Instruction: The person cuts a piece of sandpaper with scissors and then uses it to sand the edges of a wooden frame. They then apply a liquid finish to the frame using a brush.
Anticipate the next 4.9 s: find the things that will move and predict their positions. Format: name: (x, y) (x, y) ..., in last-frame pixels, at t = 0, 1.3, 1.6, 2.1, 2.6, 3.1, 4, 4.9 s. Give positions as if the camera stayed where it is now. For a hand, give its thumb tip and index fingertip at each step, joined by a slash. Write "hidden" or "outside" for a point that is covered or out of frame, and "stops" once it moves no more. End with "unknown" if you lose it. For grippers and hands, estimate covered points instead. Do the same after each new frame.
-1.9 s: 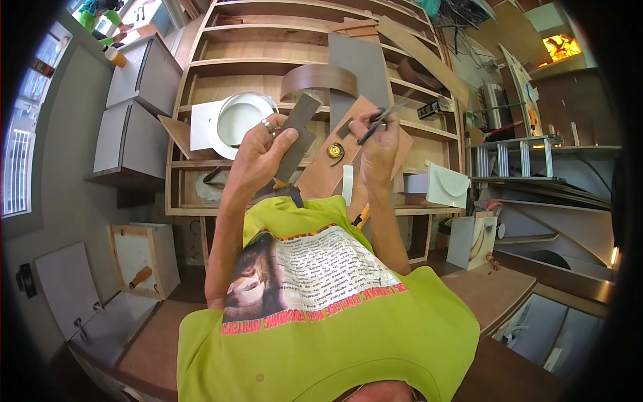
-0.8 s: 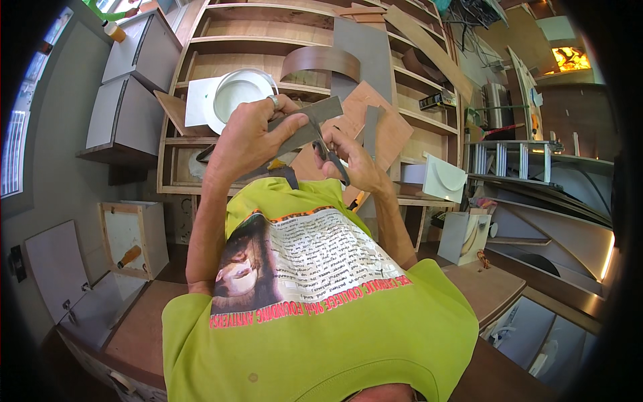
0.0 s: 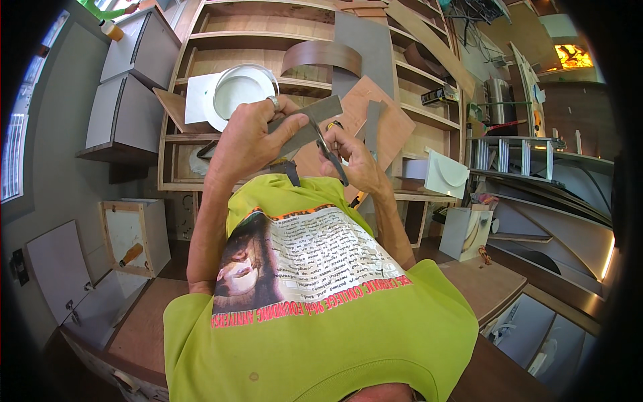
gray-brown sandpaper-like strip: (306, 123) (283, 95) (273, 90) (290, 113) (292, 120) (290, 119) (268, 106) (227, 137)
black-handled scissors: (328, 150) (356, 111) (316, 155) (310, 156) (311, 164) (311, 164) (340, 111) (279, 135)
left hand: (303, 120)/(294, 119) (267, 92)/(271, 88) (266, 82)/(264, 75) (290, 106)/(286, 90) (291, 113)/(287, 104) (287, 113)/(283, 108) (248, 105)/(245, 90) (213, 134)/(217, 125)
right hand: (316, 170)/(325, 155) (322, 130)/(335, 116) (313, 186)/(314, 168) (299, 178)/(300, 163) (299, 186)/(303, 170) (298, 187)/(303, 172) (286, 121)/(319, 95) (245, 143)/(276, 120)

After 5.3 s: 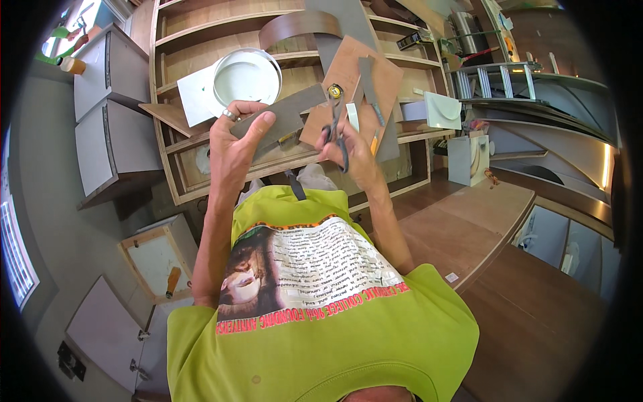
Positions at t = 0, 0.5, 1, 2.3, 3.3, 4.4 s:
gray-brown sandpaper-like strip: (281, 114) (273, 135) (247, 149) (245, 139) (244, 135) (247, 171)
black-handled scissors: (336, 128) (304, 160) (285, 167) (283, 173) (288, 166) (327, 141)
left hand: (270, 116)/(265, 115) (263, 135)/(258, 131) (240, 151)/(235, 147) (236, 135)/(236, 133) (238, 129)/(237, 129) (235, 181)/(239, 179)
right hand: (319, 149)/(324, 137) (296, 181)/(303, 167) (278, 189)/(289, 170) (287, 196)/(286, 173) (288, 191)/(294, 175) (322, 146)/(334, 148)

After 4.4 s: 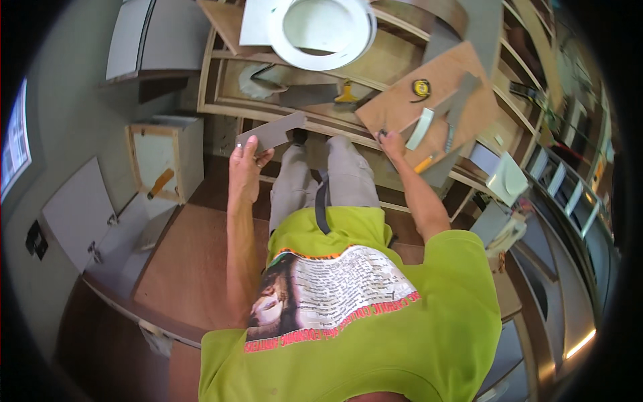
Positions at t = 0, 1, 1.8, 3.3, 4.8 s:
gray-brown sandpaper-like strip: (271, 132) (293, 142) (265, 141) (180, 145) (180, 139)
black-handled scissors: (383, 132) (394, 114) stops
left hand: (252, 138)/(259, 135) (278, 149)/(283, 147) (258, 149)/(259, 150) (179, 152)/(179, 149) (181, 147)/(180, 142)
right hand: (376, 132)/(386, 141) (322, 124)/(318, 129) (399, 90)/(397, 91) (200, 110)/(203, 108) (179, 130)/(181, 128)

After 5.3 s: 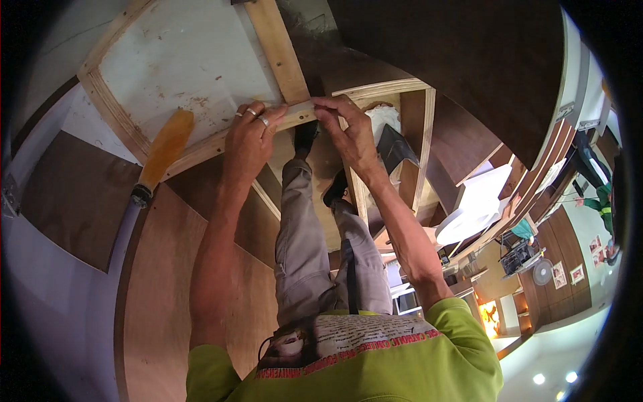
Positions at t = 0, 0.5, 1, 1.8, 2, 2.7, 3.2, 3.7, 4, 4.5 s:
gray-brown sandpaper-like strip: (294, 109) (295, 109) (289, 109) (270, 110) (269, 112) (328, 179) (284, 121) (257, 81) (273, 96) (288, 103)
left hand: (275, 122)/(281, 107) (270, 120)/(279, 105) (272, 113)/(278, 104) (266, 114)/(269, 107) (268, 113)/(269, 106) (324, 182)/(322, 179) (276, 135)/(264, 122) (242, 91)/(239, 79) (266, 99)/(267, 91) (273, 113)/(274, 104)
right hand: (320, 114)/(318, 102) (321, 115)/(315, 102) (316, 111)/(309, 99) (343, 113)/(339, 107) (348, 144)/(343, 141) (391, 204)/(383, 204) (396, 220)/(394, 218) (393, 206)/(385, 196) (368, 155)/(362, 146) (319, 94)/(313, 87)

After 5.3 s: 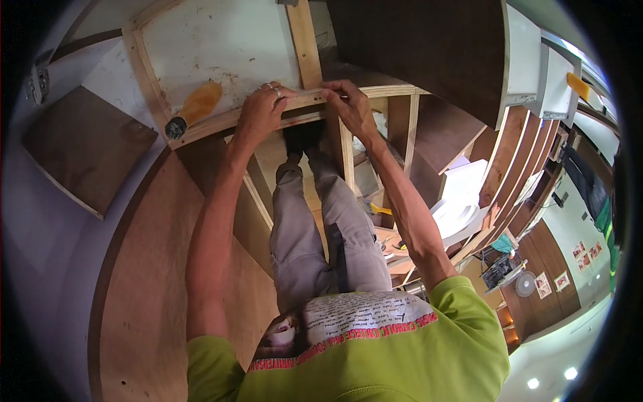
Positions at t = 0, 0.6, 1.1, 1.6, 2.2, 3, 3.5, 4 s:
gray-brown sandpaper-like strip: (304, 94) (310, 88) (277, 98) (279, 99) (280, 96) (283, 95) (281, 163) (285, 148)
yellow pencil: hidden hidden hidden hidden (265, 68) (278, 45) hidden hidden
left hand: (286, 99)/(292, 94) (304, 101)/(304, 92) (308, 100)/(307, 88) (317, 101)/(313, 89) (315, 101)/(310, 91) (307, 97)/(306, 85) (275, 167)/(276, 163) (278, 152)/(277, 150)
right hand: (327, 94)/(327, 86) (317, 98)/(313, 86) unknown

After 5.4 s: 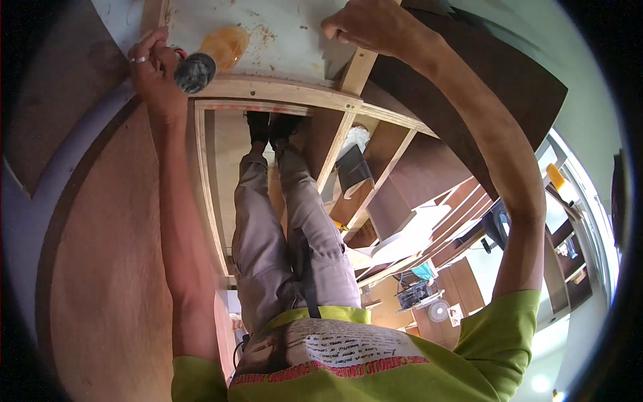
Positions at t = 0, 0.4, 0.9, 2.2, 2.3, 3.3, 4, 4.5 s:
gray-brown sandpaper-like strip: (337, 52) (339, 49) (345, 62) (330, 51) (339, 64) (332, 46) (344, 62) (320, 70)
left hand: (164, 47)/(167, 31) (185, 43)/(186, 29) (179, 40)/(187, 27) (186, 40)/(189, 26) (188, 40)/(190, 25) (187, 39)/(192, 25) (185, 39)/(188, 26) (191, 37)/(191, 23)
right hand: (343, 30)/(341, 28) (350, 34)/(345, 26) (348, 45)/(345, 38) (345, 42)/(339, 31) (352, 54)/(338, 45) (339, 48)/(331, 35) (356, 38)/(349, 31) (323, 59)/(307, 51)

